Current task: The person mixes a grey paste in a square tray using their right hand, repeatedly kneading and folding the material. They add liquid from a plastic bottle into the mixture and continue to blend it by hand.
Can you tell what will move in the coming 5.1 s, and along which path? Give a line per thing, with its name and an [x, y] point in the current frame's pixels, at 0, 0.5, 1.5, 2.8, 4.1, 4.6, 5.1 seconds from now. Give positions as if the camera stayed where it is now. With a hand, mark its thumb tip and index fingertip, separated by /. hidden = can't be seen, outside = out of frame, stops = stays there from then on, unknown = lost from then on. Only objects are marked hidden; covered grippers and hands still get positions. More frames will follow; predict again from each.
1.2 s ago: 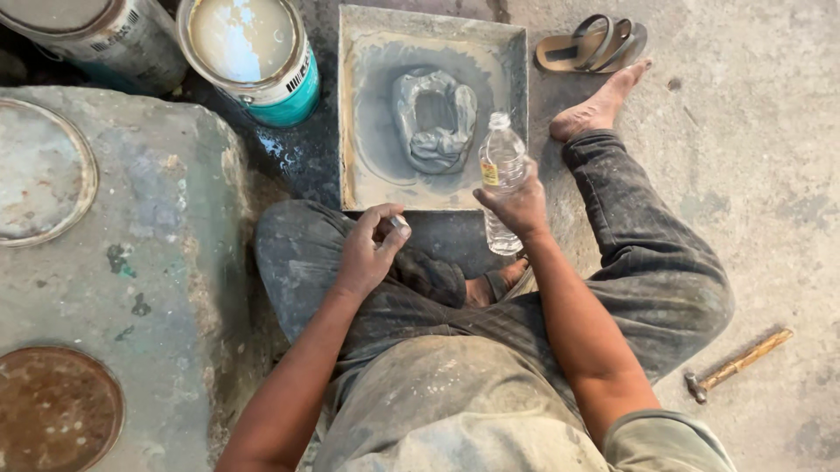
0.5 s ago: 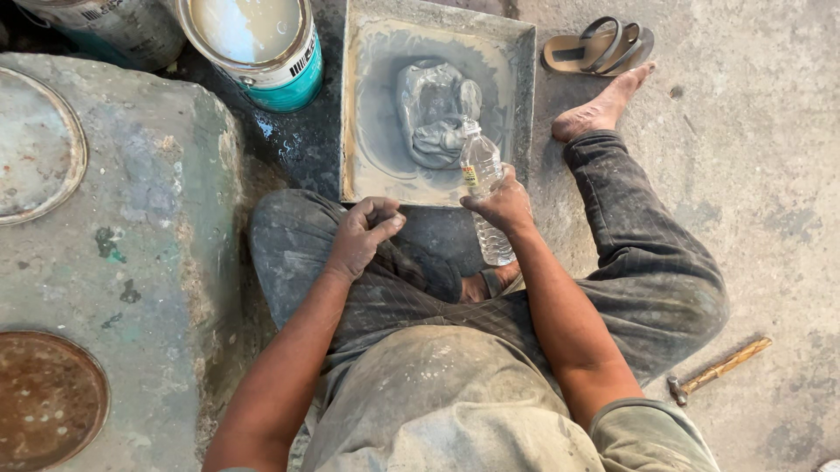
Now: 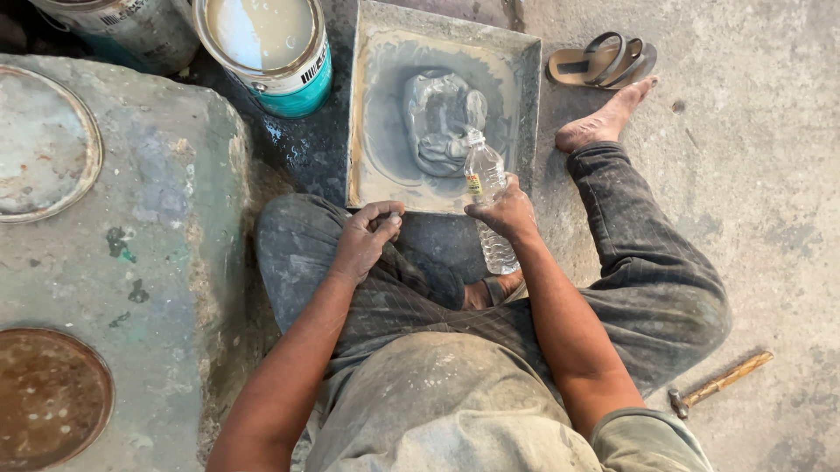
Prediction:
clear plastic bottle with yellow label: [490, 199] [492, 170] [478, 186] outside outside stops
small white bottle cap: [392, 218] hidden hidden outside hidden outside outside
lump of grey paste: [442, 122] [442, 122] [442, 122] [442, 122] [440, 117] [428, 115] [420, 122]
left hand: [399, 220]/[402, 209] [428, 186]/[429, 162] [473, 176]/[462, 179] [359, 172]/[358, 155] [335, 156]/[339, 173] [375, 164]/[355, 130] [8, 253]/outside
right hand: [469, 210]/[506, 175] [468, 182]/[512, 146] [446, 206]/[470, 144] outside [417, 99]/[423, 83] [405, 154]/[406, 147] [425, 125]/[407, 104]

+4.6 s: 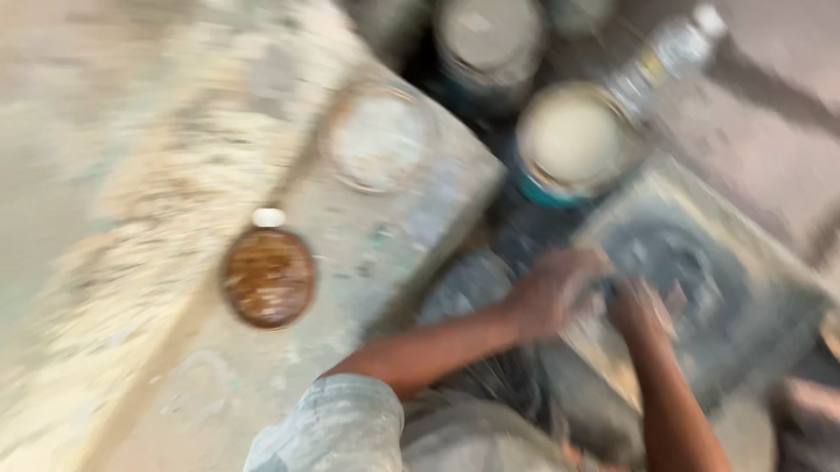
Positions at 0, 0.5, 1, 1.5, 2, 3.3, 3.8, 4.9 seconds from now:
paint can lid, brown on one side and pale on the other: [269, 275] [269, 275] [283, 280] [292, 235] [572, 124] [592, 132] [583, 132] [580, 140]
left hand: [592, 303]/[598, 266] [326, 196]/[316, 159] [312, 225]/[302, 219] [296, 286]/[289, 283] [515, 137]/[530, 129] [608, 193]/[626, 129] [613, 200]/[630, 131] [535, 257]/[519, 267]
right hand: [608, 289]/[612, 283] [647, 278]/[643, 248] [637, 295]/[663, 257] [625, 303]/[667, 260] [628, 310]/[666, 274] [642, 301]/[635, 266] [624, 278]/[626, 256] [631, 259]/[690, 240]

